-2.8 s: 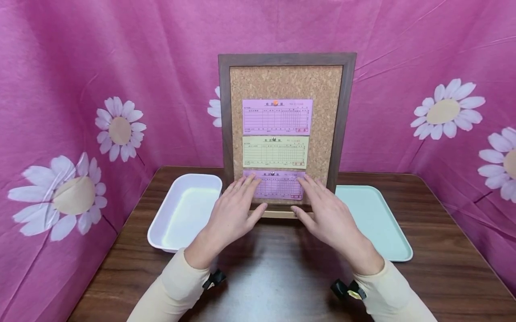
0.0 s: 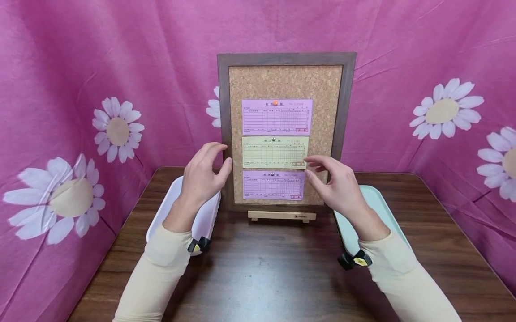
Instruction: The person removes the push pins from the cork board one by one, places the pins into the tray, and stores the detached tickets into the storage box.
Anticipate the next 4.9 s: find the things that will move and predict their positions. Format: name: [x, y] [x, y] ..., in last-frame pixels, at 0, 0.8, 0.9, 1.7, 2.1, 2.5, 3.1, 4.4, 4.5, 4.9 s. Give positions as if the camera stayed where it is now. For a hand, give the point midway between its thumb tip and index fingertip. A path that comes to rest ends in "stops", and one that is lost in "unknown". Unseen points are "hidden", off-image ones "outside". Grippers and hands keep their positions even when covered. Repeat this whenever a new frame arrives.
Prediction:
left hand: [231, 152] [228, 143] [228, 142] [235, 135] [237, 133] [241, 130] [243, 126] [247, 121] stops
right hand: [313, 166] [313, 159] [313, 158] [313, 151] [312, 143] [312, 140] [311, 139] [300, 126] stops

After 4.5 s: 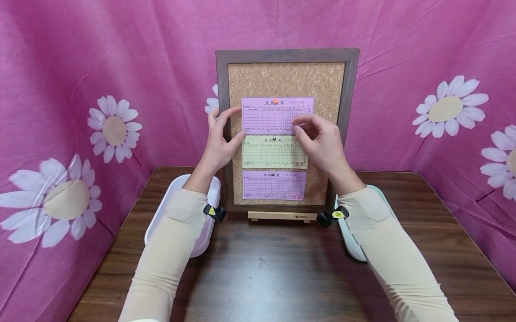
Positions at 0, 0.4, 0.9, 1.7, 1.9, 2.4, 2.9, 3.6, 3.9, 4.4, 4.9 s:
right hand: [302, 124] [300, 121] [296, 118] [291, 107] [289, 105] [284, 104] stops

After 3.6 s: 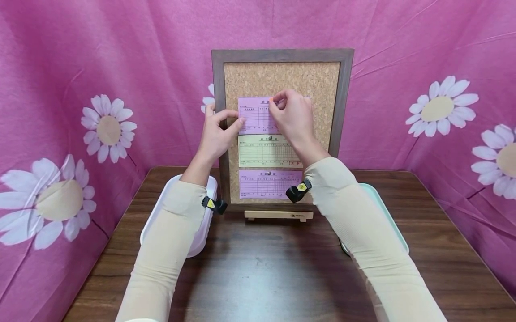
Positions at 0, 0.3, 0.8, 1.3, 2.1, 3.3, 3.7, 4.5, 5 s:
pink paper ticket: [274, 116] [274, 116] [274, 116] [274, 115] [274, 116] [269, 116] [267, 116] [258, 115] [252, 115]
left hand: [247, 117] [247, 117] [247, 117] [247, 117] [247, 117] [242, 116] [239, 116] [231, 117] [225, 118]
right hand: [278, 98] [278, 98] [279, 99] [278, 101] [281, 102] [293, 105] [299, 105] [309, 112] [318, 116]

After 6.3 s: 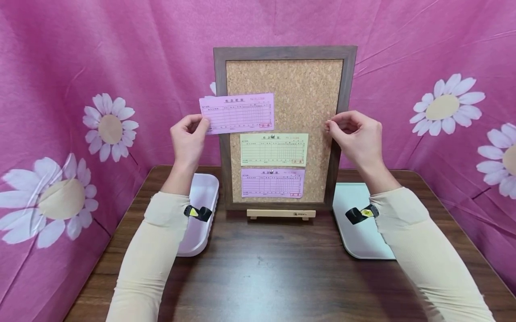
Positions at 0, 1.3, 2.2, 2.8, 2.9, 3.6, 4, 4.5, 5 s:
pink paper ticket: [238, 114] [214, 114] [200, 117] [192, 130] [191, 132] [186, 143] [185, 152] [182, 157] [181, 173]
orange push pin: [327, 123] [336, 131] [342, 138] [342, 142] [341, 143] [342, 144] [345, 148] [350, 157] [355, 169]
left hand: [210, 116] [185, 115] [169, 116] [161, 120] [159, 121] [157, 125] [160, 129] [163, 136] [173, 150]
right hand: [337, 120] [347, 126] [353, 133] [353, 138] [353, 138] [354, 141] [356, 145] [362, 154] [367, 166]

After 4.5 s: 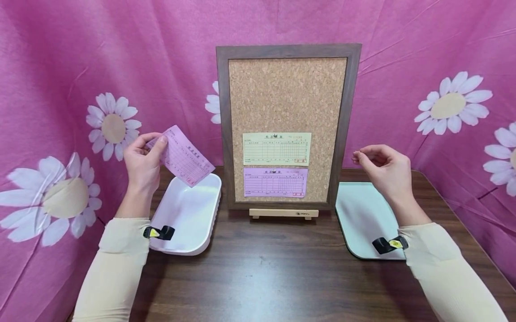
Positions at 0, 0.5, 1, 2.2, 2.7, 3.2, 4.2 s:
pink paper ticket: [185, 157] [184, 172] [185, 193] [194, 215] stops
orange push pin: [354, 157] [359, 169] [358, 183] hidden hidden hidden [360, 204]
left hand: [166, 135] [176, 150] [188, 171] [196, 183] [195, 181] [194, 180] [201, 173]
right hand: [366, 154] [370, 166] [369, 182] [364, 201] [367, 203] [369, 204] [372, 191]

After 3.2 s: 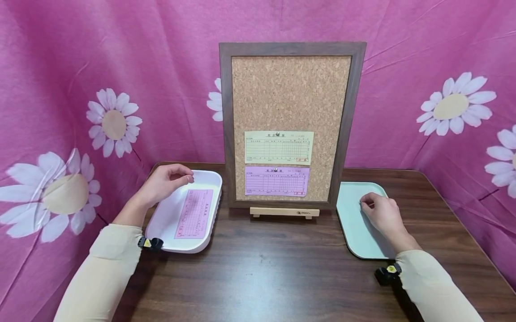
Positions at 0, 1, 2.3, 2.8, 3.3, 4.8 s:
left hand: [195, 178] [202, 171] [209, 161] [215, 160] [221, 158] [240, 153]
right hand: [370, 204] [374, 191] [365, 171] [357, 166] [350, 163] [334, 155]

